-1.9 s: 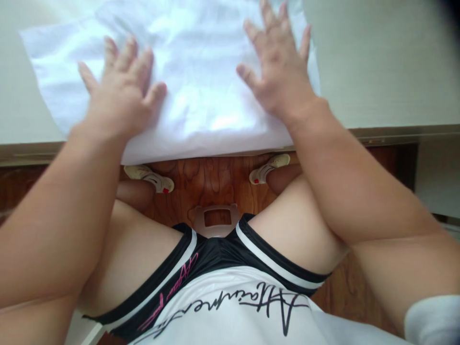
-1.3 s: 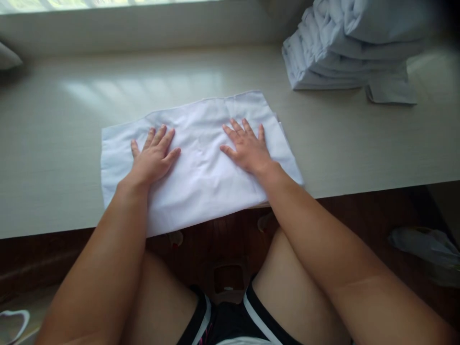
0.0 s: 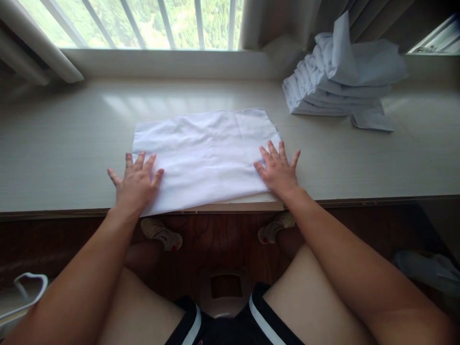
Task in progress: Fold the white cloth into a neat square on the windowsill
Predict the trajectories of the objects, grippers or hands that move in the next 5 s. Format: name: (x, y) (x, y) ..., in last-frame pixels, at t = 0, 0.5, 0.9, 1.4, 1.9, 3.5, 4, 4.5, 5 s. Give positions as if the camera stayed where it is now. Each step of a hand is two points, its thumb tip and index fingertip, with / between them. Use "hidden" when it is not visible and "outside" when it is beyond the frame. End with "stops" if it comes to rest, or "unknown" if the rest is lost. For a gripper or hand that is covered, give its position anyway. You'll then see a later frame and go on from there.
white cloth: (207, 158) (209, 153) (211, 154) (210, 154) (214, 158) (310, 141) (278, 142) (268, 148) (253, 156)
left hand: (164, 170)/(158, 154) (186, 163)/(185, 150) (155, 161)/(154, 153) (134, 187)/(121, 191) (143, 188)/(135, 197) (328, 136)/(316, 137) (282, 181)/(278, 167) (255, 177)/(257, 168) (215, 191)/(215, 178)
right hand: (255, 163)/(259, 148) (239, 163)/(242, 148) (238, 162)/(241, 147) (236, 162)/(240, 147) (241, 174)/(246, 156) unknown

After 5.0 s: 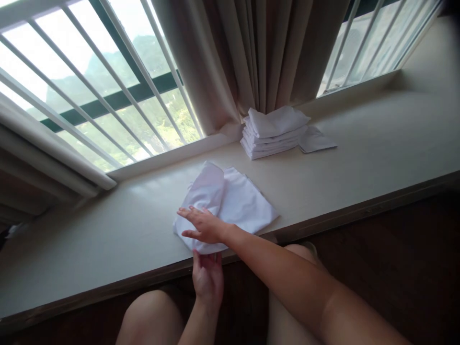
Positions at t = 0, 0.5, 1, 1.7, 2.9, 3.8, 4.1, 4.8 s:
white cloth: (223, 206) (219, 211) (216, 215) (197, 231) (214, 222) (178, 241) (173, 240) (161, 244)
left hand: (197, 243)/(199, 232) (171, 221)/(171, 221) (184, 209)/(186, 214) (146, 248)/(148, 250) (188, 235)/(187, 220) (165, 245)/(170, 229) (162, 250)/(168, 233) (141, 238)/(150, 244)
right hand: (182, 235)/(177, 212) (188, 209)/(188, 196) (193, 223)/(196, 202) (193, 224)/(194, 208) (247, 197)/(256, 198) (163, 234)/(163, 229) (153, 245)/(155, 240) (141, 266)/(149, 246)

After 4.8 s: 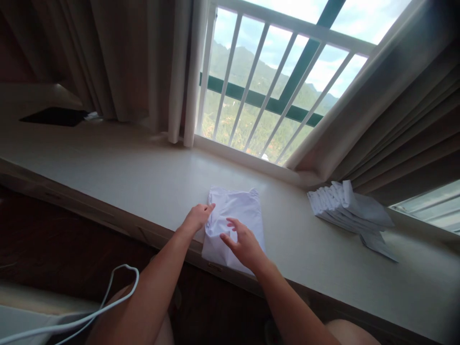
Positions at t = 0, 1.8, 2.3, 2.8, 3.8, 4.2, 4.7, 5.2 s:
white cloth: (234, 226) (253, 211) (263, 222) (267, 225) (260, 222) (260, 222) (258, 224) (258, 225)
right hand: (221, 235)/(225, 220) (283, 246)/(284, 227) (300, 250)/(295, 234) (293, 254)/(291, 235) (282, 254)/(273, 233) (283, 257)/(273, 237) stops

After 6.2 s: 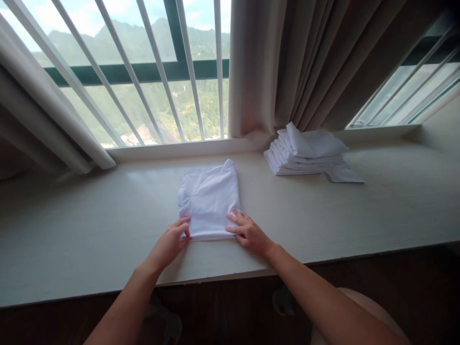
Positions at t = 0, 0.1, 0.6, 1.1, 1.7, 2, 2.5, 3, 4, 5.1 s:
left hand: (188, 236)/(188, 239) (187, 238)/(188, 240) (184, 246)/(184, 234) (185, 247)/(183, 248) (192, 256)/(189, 259) (203, 245)/(204, 226) (215, 230)/(209, 212) (222, 236)/(213, 214) (228, 236)/(218, 215) (230, 239)/(221, 218)
right hand: (238, 233)/(224, 230) (239, 233)/(225, 232) (241, 234)/(227, 234) (241, 232)/(230, 237) (244, 232)/(231, 223) (249, 228)/(240, 213) (241, 230)/(232, 214) (219, 245)/(223, 218) (225, 236)/(232, 212) (227, 224)/(240, 203)

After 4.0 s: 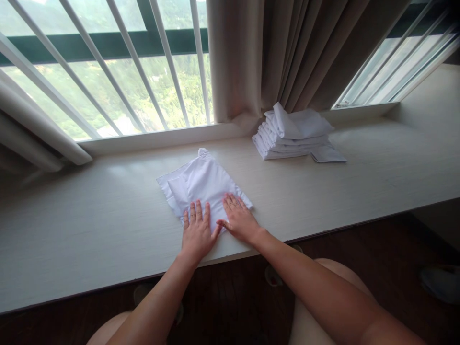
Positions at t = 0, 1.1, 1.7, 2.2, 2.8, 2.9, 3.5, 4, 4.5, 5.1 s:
white cloth: (204, 194) (206, 193) (205, 193) (205, 193) (207, 195) (205, 194) (208, 199) (208, 208) stops
right hand: (216, 224)/(223, 200) (218, 212)/(230, 191) (207, 220)/(213, 197) (214, 203)/(227, 186) (215, 204)/(226, 186) (206, 211)/(213, 193) (214, 212)/(225, 191) (215, 218)/(225, 196) unknown

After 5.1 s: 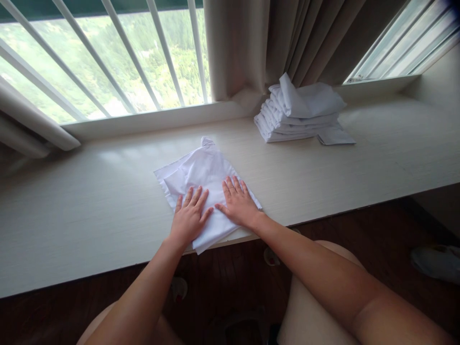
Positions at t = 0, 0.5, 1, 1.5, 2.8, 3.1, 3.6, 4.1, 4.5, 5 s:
white cloth: (207, 194) (207, 194) (206, 195) (209, 197) (206, 197) (208, 198) (208, 208) stops
right hand: (215, 205)/(223, 182) (202, 207)/(206, 185) (211, 200)/(217, 180) (219, 190)/(229, 172) (214, 193)/(223, 173) (214, 193)/(224, 173) (215, 195)/(227, 181) (189, 208)/(192, 187) (199, 200)/(207, 179) (204, 193)/(219, 172)

